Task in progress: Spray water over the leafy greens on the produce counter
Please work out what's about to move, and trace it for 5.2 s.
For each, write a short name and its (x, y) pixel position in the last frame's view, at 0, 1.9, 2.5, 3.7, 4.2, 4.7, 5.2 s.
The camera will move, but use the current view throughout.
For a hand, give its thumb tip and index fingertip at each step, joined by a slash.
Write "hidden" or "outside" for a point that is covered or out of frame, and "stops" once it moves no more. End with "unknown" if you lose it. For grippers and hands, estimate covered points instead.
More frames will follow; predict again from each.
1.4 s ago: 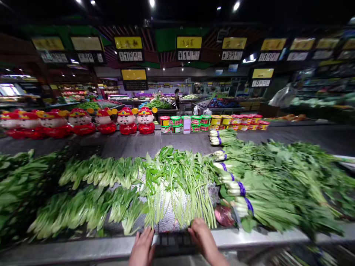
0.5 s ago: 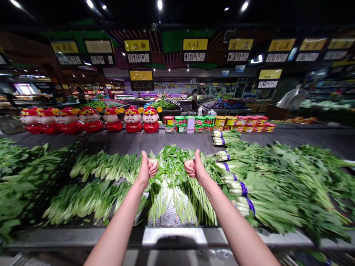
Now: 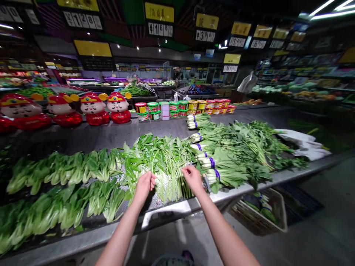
clear pink spray bottle: hidden (178, 185) (189, 191) (201, 185) stops
left hand: (153, 170)/(156, 178) (187, 198)/(180, 179) (189, 201)/(181, 180) (161, 199)/(156, 191) (161, 199)/(156, 192) (161, 199)/(157, 193) (161, 199)/(158, 203)
right hand: (183, 169)/(184, 173) (173, 170)/(172, 162) (186, 170)/(183, 169) (196, 169)/(194, 166) (194, 170)/(191, 167) stops

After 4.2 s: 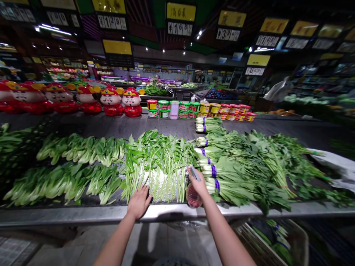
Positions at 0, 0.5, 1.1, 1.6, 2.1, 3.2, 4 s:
clear pink spray bottle: (194, 193) (193, 192) (193, 192) (193, 192) (174, 187) (157, 193) (153, 189)
left hand: (152, 195)/(149, 187) (152, 196)/(150, 188) (152, 195)/(149, 199) (152, 196)/(148, 204) (176, 201)/(167, 178) (165, 211)/(158, 187) (160, 207)/(155, 182)
right hand: (190, 174)/(188, 170) (190, 173)/(188, 170) (189, 171)/(188, 168) (187, 172)/(186, 170) (172, 166)/(171, 162) (153, 169)/(153, 169) (148, 164)/(149, 163)

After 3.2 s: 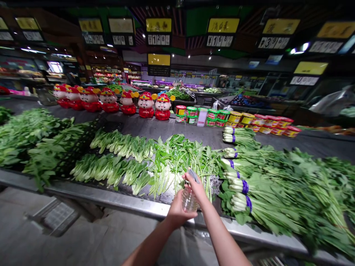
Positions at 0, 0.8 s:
right hand: (187, 173)/(185, 173) (183, 167)/(182, 166)

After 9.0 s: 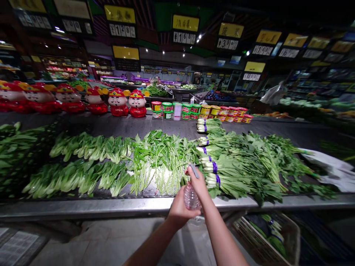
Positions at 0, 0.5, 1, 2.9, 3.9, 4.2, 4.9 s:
clear pink spray bottle: (191, 194) (186, 193) (178, 185) (170, 200) (196, 210) (206, 212) (207, 218)
right hand: (189, 168)/(186, 170) (182, 167)/(180, 166) (174, 159)/(171, 160) (161, 172)/(160, 177) (190, 180)/(187, 185) (201, 183)/(198, 189) (201, 187)/(197, 193)

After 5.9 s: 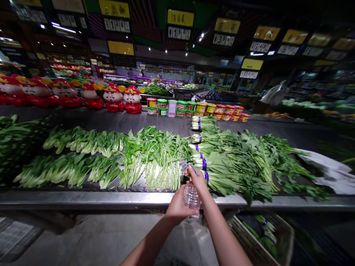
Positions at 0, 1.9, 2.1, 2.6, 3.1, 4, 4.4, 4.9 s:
clear pink spray bottle: (192, 194) (175, 191) (170, 197) (165, 206) (163, 215) (149, 207) (141, 204) (131, 205)
right hand: (189, 166)/(186, 169) (171, 168)/(173, 164) (171, 170)/(170, 169) (167, 175)/(166, 179) (164, 181)/(163, 190) (150, 177)/(149, 183) (140, 176)/(140, 182) (127, 176)/(127, 184)

